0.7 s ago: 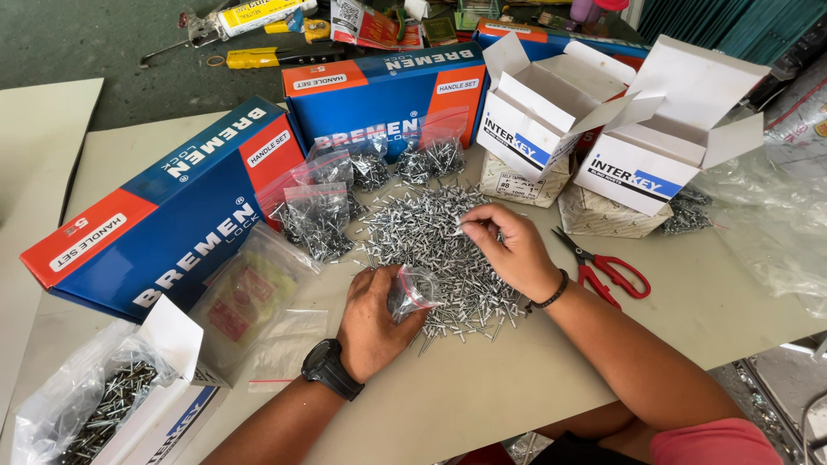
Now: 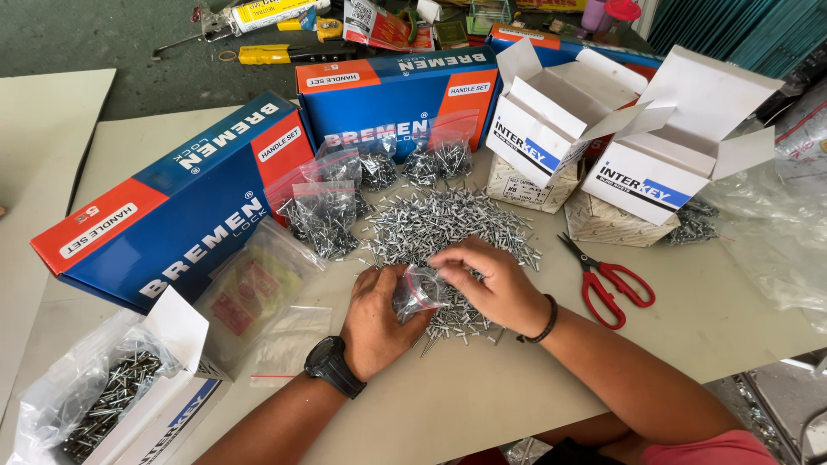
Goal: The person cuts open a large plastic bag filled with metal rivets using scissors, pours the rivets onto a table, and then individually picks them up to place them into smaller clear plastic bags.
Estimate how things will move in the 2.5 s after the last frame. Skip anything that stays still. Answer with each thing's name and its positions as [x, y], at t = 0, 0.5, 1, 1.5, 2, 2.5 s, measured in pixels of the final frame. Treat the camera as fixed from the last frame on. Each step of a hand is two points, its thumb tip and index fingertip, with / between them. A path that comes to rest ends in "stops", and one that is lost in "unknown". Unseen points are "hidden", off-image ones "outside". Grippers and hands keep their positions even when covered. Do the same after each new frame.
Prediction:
right hand: [447, 260]/[435, 256] [454, 266]/[453, 264] [475, 230]/[464, 226] [463, 255]/[454, 238] [467, 234]/[462, 224] [462, 265]/[453, 254]

